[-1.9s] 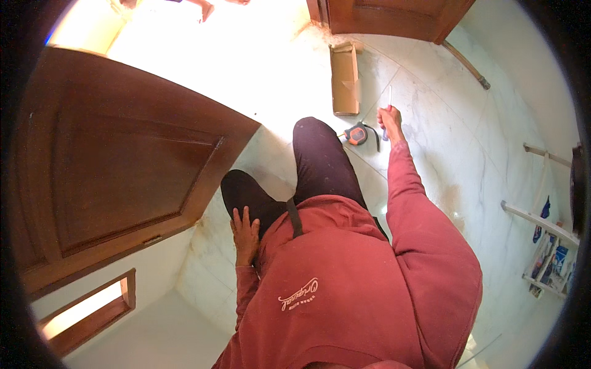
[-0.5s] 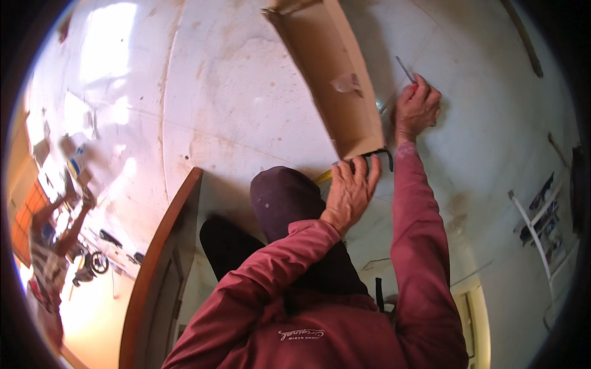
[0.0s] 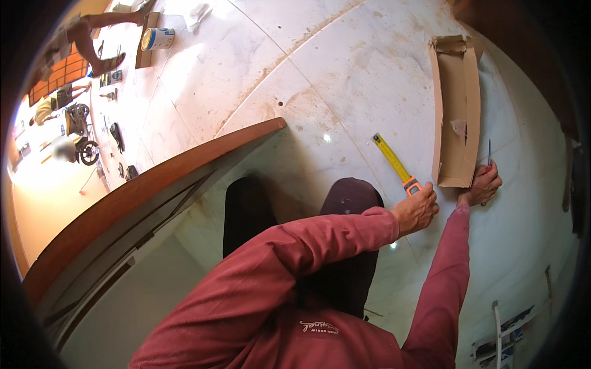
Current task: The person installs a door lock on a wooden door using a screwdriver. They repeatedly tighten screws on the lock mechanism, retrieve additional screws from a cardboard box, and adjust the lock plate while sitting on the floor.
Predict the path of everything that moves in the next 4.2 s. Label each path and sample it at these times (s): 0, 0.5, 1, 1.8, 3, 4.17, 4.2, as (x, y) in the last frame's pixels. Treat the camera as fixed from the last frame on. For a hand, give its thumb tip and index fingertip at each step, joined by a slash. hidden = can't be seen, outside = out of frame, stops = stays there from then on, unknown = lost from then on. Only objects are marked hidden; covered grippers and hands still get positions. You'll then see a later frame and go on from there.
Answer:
red and clear handled screwdriver: (489, 168) (490, 175) (480, 158) (478, 162) (476, 174) outside outside
long open cardboard box: (456, 115) (459, 107) (456, 116) (446, 127) (378, 265) stops
left hand: (420, 213)/(420, 209) (452, 146)/(435, 127) (439, 129)/(433, 121) (432, 96)/(429, 91) (248, 286)/(254, 278) (151, 366)/(152, 364) (142, 368)/(142, 368)
right hand: (486, 165)/(493, 162) (484, 174)/(491, 169) (477, 163)/(485, 158) (476, 162)/(483, 159) (475, 168)/(473, 169) outside outside

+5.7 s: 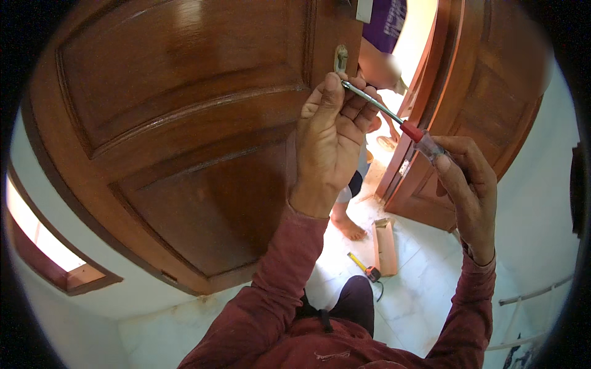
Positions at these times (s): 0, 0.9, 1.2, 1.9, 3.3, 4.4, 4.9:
red and clear handled screwdriver: (413, 132) (374, 9) (364, 8) (373, 12) (390, 21) (380, 240) (373, 294)
small metal screw: (341, 81) (345, 3) (352, 3) (350, 1) (353, 3) hidden hidden
left hand: (330, 83)/(343, 80) (337, 6)/(350, 4) (346, 7)/(353, 12) (347, 3)/(354, 8) (349, 2)/(352, 7) (330, 314)/(332, 315) (236, 337)/(235, 336)
right hand: (431, 172)/(438, 139) (413, 26)/(399, 8) (395, 23)/(381, 7) (401, 32)/(392, 14) (408, 47)/(410, 34) (380, 247)/(376, 239) (367, 297)/(370, 298)

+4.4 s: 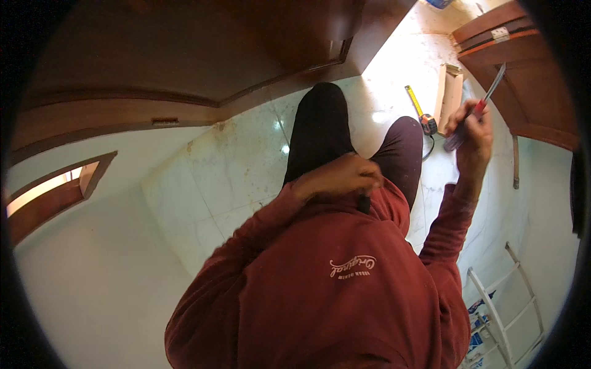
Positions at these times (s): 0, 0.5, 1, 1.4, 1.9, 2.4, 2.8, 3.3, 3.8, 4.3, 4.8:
red and clear handled screwdriver: (478, 109) (428, 156) (432, 151) (433, 150) (427, 151) (390, 86) (488, 66) hidden hidden hidden hidden
small metal screw: hidden hidden (255, 177) (259, 169) (285, 146) (358, 86) (448, 56) hidden hidden hidden hidden
left hand: (378, 174)/(379, 173) (262, 163)/(261, 162) (258, 177)/(253, 179) (260, 169)/(256, 166) (265, 148)/(267, 149) (358, 97)/(353, 87) (443, 37)/(433, 27) unknown
right hand: (476, 119)/(472, 103) (421, 155)/(423, 158) (424, 150)/(426, 152) (425, 149)/(427, 151) (417, 149)/(420, 151) (364, 96)/(361, 88) (460, 66)/(467, 53) unknown

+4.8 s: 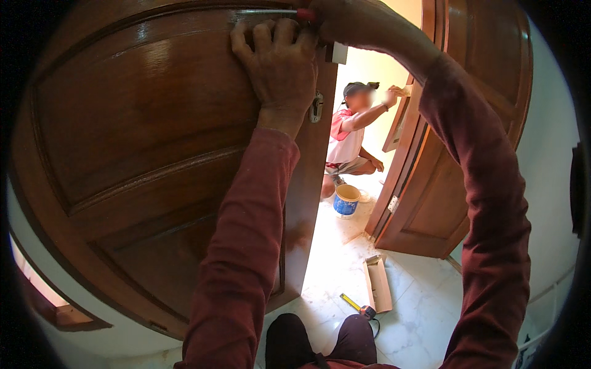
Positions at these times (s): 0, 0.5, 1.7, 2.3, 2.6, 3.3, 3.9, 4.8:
red and clear handled screwdriver: (305, 15) (458, 65) (359, 31) (359, 27) (359, 20) (366, 20) (367, 18) (362, 26)
small metal screw: hidden hidden (310, 37) (313, 31) (313, 24) hidden hidden hidden
panelled wooden door with lock: (180, 184) (159, 194) (172, 192) (169, 190) (168, 187) stops
left hand: (313, 38)/(308, 33) (303, 37)/(300, 36) (307, 36)/(304, 31) (309, 33)/(307, 26) (307, 25)/(309, 14) (348, 16)/(370, 20) (346, 17)/(365, 17) (336, 18)/(352, 18)
right hand: (303, 15)/(327, 24) (451, 89)/(447, 70) (397, 43)/(402, 35) (406, 33)/(392, 21) (408, 33)/(392, 18) (399, 30)/(390, 12) (407, 36)/(392, 13) (423, 37)/(405, 12)

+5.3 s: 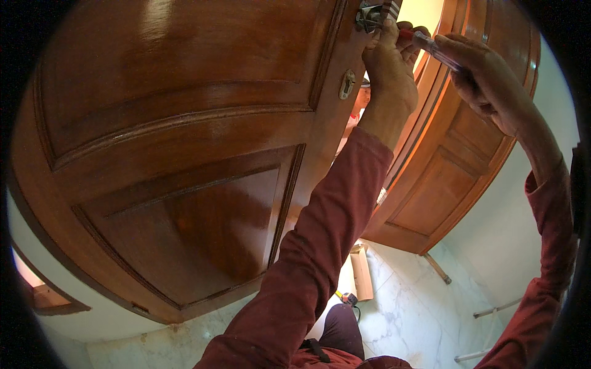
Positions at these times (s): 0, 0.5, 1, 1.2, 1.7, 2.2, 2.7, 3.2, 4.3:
red and clear handled screwdriver: (409, 35) (416, 32) (419, 26) (414, 33) (403, 38) (432, 44) (442, 44) (430, 38) (422, 41)
panelled wooden door with lock: (180, 143) (180, 143) (180, 143) (181, 141) (177, 137) (215, 137) (215, 137) (213, 139) (209, 139)
left hand: (392, 22)/(400, 23) (396, 20)/(402, 20) (386, 20)/(384, 24) (358, 4)/(356, 9) outside (387, 82)/(374, 64) (398, 50)/(404, 54) (390, 38)/(406, 43) (383, 34)/(399, 42)
right hand: (446, 60)/(437, 44) (460, 46)/(445, 32) (446, 36)/(452, 40) (446, 54)/(449, 48) (442, 59)/(441, 40) (461, 73)/(462, 59) (485, 84)/(479, 57) (468, 66)/(457, 39) (468, 70)/(435, 45)

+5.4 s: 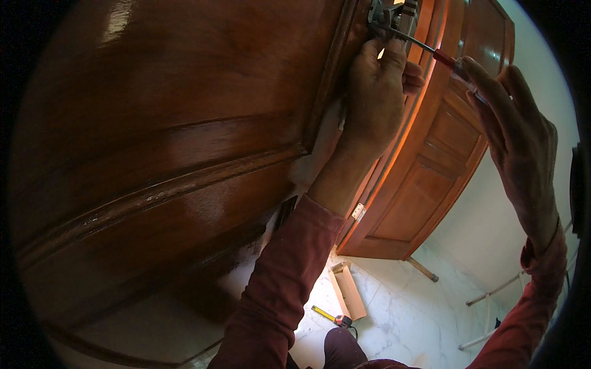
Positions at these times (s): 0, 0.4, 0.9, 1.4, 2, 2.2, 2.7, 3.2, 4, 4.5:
red and clear handled screwdriver: (444, 59) (443, 61) (444, 61) (442, 58) (437, 46) (441, 43) (439, 42) (440, 47) (432, 46) (433, 50)
panelled wooden door with lock: (166, 203) (170, 200) (169, 201) (169, 199) (162, 206) (153, 212) stops
left hand: (397, 43)/(409, 55) (397, 42)/(409, 55) (396, 43)/(407, 55) (393, 41)/(405, 50) (393, 46)/(399, 56) (433, 52)/(444, 64) (413, 20)/(432, 25) (408, 25)/(426, 31) (404, 28)/(422, 29) (404, 28)/(416, 28)
right hand: (480, 106)/(464, 68) (478, 110)/(465, 72) (477, 105)/(461, 70) (469, 96)/(458, 56) (476, 62)/(470, 67) (477, 47)/(473, 58) (467, 75)/(466, 45) (480, 80)/(465, 55) (474, 62)/(454, 45) (477, 77)/(466, 66)

